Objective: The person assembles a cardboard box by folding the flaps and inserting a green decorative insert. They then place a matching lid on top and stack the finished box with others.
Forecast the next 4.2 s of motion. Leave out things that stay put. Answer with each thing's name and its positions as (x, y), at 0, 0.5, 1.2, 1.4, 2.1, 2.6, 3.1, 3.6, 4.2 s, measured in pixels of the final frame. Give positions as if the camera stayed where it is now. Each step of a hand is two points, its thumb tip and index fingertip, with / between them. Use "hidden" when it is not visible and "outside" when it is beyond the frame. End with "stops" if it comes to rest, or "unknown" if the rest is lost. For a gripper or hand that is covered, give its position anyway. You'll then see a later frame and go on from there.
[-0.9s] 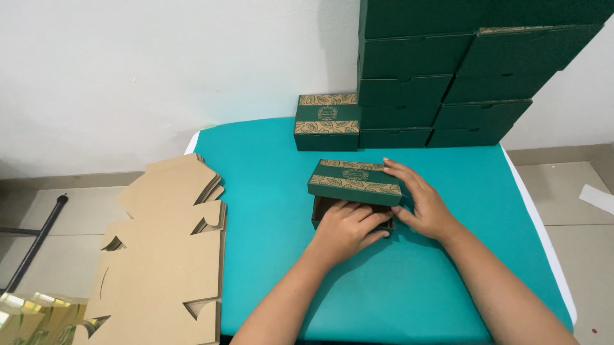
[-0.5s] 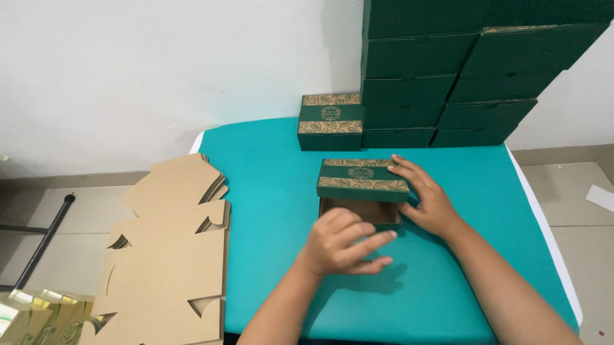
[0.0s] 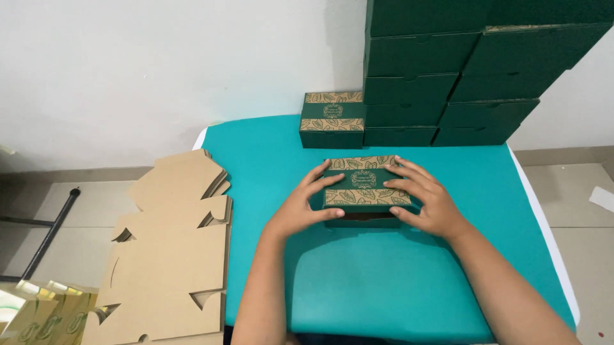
green cardboard box with gold leaf-patterned lid: (363, 191) (364, 191) (364, 192) (362, 193) (365, 202) (336, 202) (314, 119) (329, 98) (304, 101)
left hand: (347, 216)/(343, 176) (342, 237)/(338, 171) (338, 230)/(338, 177) (337, 229)/(337, 177) (342, 218)/(335, 181) (330, 249)/(287, 209) (308, 148)/(269, 126) (313, 122)/(293, 97) (229, 243)/(232, 213)
right hand: (388, 212)/(384, 187) (406, 185)/(410, 181) (405, 210)/(410, 208) (400, 213)/(404, 212) (393, 211)/(399, 219) (370, 228)/(372, 211) (349, 141)/(349, 129) (353, 125)/(360, 110) (255, 241)/(253, 225)

